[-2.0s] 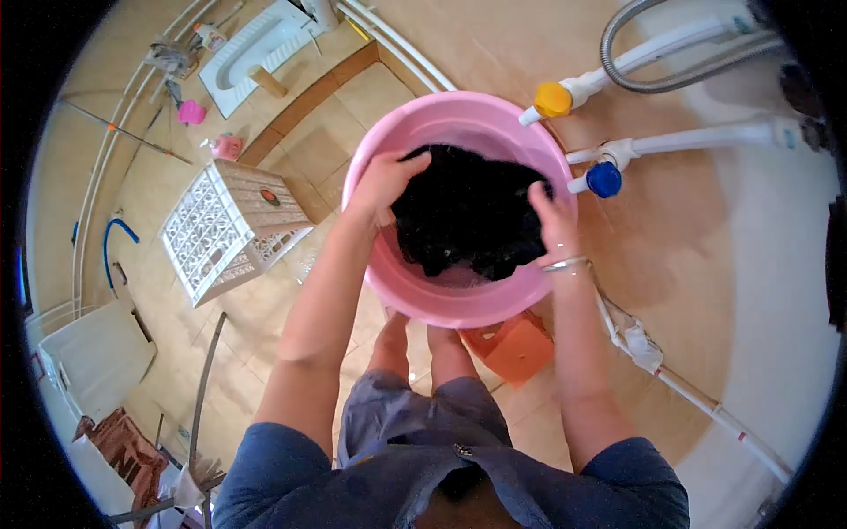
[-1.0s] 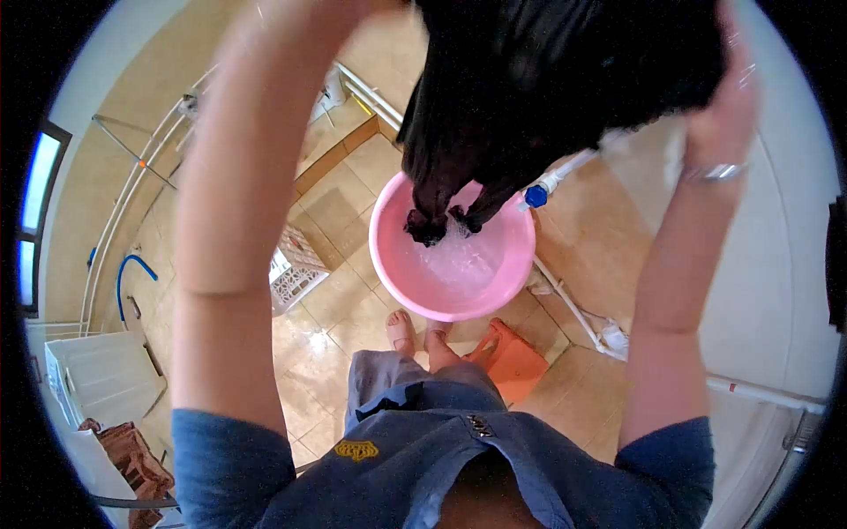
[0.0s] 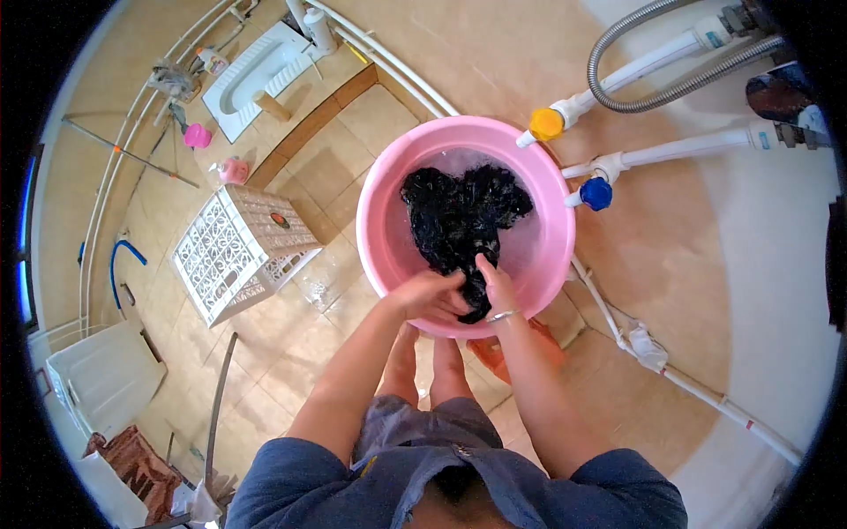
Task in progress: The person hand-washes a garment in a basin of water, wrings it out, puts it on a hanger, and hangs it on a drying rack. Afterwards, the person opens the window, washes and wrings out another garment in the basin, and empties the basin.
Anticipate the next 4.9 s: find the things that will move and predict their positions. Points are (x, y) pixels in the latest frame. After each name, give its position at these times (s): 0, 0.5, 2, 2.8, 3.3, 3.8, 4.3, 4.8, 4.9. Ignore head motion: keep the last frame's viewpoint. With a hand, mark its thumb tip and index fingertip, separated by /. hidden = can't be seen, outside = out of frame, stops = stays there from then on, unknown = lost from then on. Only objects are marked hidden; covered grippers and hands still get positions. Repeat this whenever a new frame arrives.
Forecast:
black garment: (462, 227) (467, 256) (436, 233) (448, 241) (458, 251) (459, 247) (455, 228) (462, 246) (460, 248)
left hand: (457, 277)/(463, 293) (466, 266)/(475, 261) (428, 226)/(454, 242) (465, 287)/(463, 269) (427, 230)/(425, 230) (417, 253)/(409, 239) (431, 208)/(422, 206) (474, 207)/(467, 203) (490, 226)/(480, 215)
right hand: (479, 255)/(472, 258) (513, 251)/(506, 251) (462, 237)/(470, 235) (454, 249)/(468, 230) (482, 267)/(484, 253) (514, 236)/(512, 228) (470, 210)/(491, 191) (465, 226)/(469, 191) (466, 245)/(468, 202)

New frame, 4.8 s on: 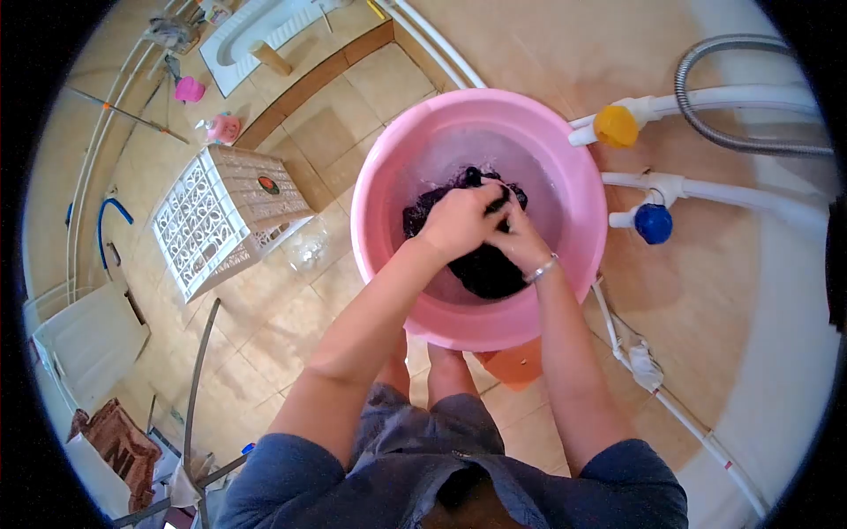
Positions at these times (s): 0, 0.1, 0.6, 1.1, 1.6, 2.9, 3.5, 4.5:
black garment: (479, 251) (481, 262) (588, 525) hidden (472, 222) (496, 287) (268, 310) (248, 353)
pink plastic basin: (478, 220) (478, 220) (478, 220) (478, 220) (478, 220) (478, 220) (479, 221) (399, 231)
left hand: (501, 207)/(492, 199) (525, 242)/(512, 223) (427, 449)/(427, 268) (598, 241)/(581, 221) (450, 251)/(457, 218) (507, 349)/(506, 256) (234, 311)/(252, 291) (226, 353)/(238, 340)
right hand: (486, 226)/(495, 183) (488, 257)/(498, 203) outside/(717, 446) unknown

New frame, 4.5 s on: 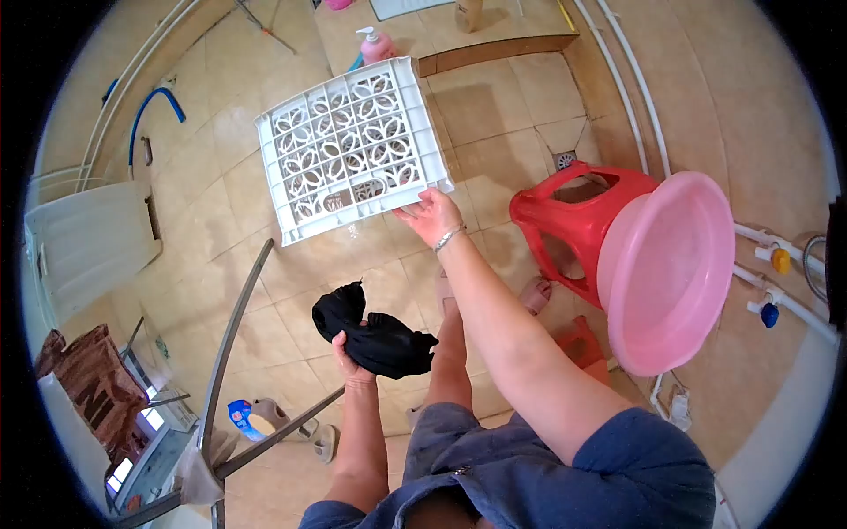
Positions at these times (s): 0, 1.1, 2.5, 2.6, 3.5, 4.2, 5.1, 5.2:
black garment: (375, 337) (588, 311) (533, 406) (530, 405) (523, 401) (496, 401) (480, 410) (471, 408)
pink plastic basin: (666, 272) (678, 276) (632, 308) (633, 306) (623, 292) (639, 250) (713, 310) (687, 308)
white plastic crate: (355, 148) (449, 192) stops
left hand: (340, 332)/(357, 316) (574, 298)/(588, 269) (491, 397)/(511, 369) (488, 394)/(510, 366) (479, 392)/(502, 367) (455, 386)/(480, 366) (438, 401)/(457, 380) (432, 400)/(450, 379)
right hand: (424, 188)/(412, 182) (702, 330)/(710, 326) (732, 310)/(730, 293) (735, 305)/(732, 288) (733, 257)/(725, 245) (749, 248)/(751, 211) (741, 388)/(757, 381) (741, 368)/(752, 353)

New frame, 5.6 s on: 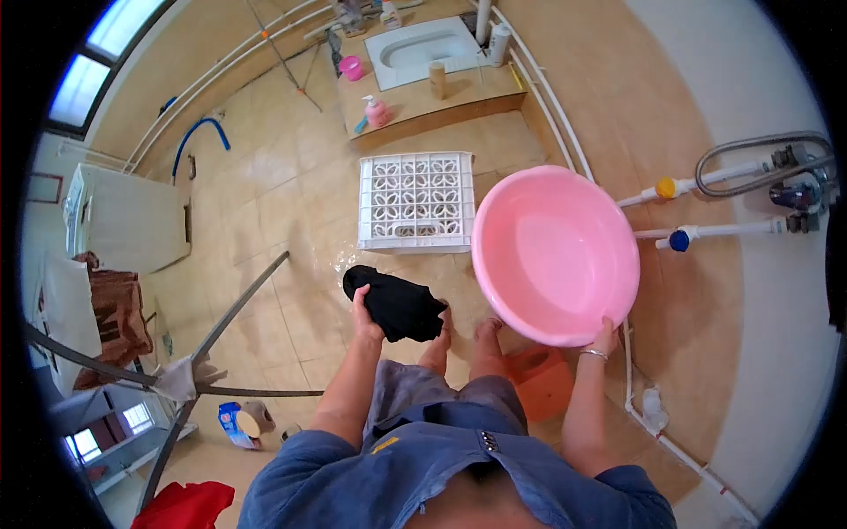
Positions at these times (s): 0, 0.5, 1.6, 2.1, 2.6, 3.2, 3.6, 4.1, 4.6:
black garment: (396, 304) (427, 312) (496, 314) (473, 331) (479, 371) (476, 374) (447, 439) (431, 431) (397, 372)
pink plastic basin: (556, 257) (580, 244) stops
left hand: (367, 286)/(382, 281) (404, 285)/(422, 281) (484, 286)/(503, 282) (452, 303)/(494, 288) (493, 350)/(505, 344) (466, 361)/(476, 340) (432, 414)/(463, 384) (455, 419)/(453, 391) (367, 361)/(383, 339)
right hand: (605, 311)/(610, 305) (671, 263)/(678, 269) (657, 183)/(668, 186) (575, 236)/(574, 218) (493, 277)/(510, 282) (472, 293)/(478, 287) (455, 388)/(424, 367) (406, 368)/(422, 363) (461, 382)/(465, 362)

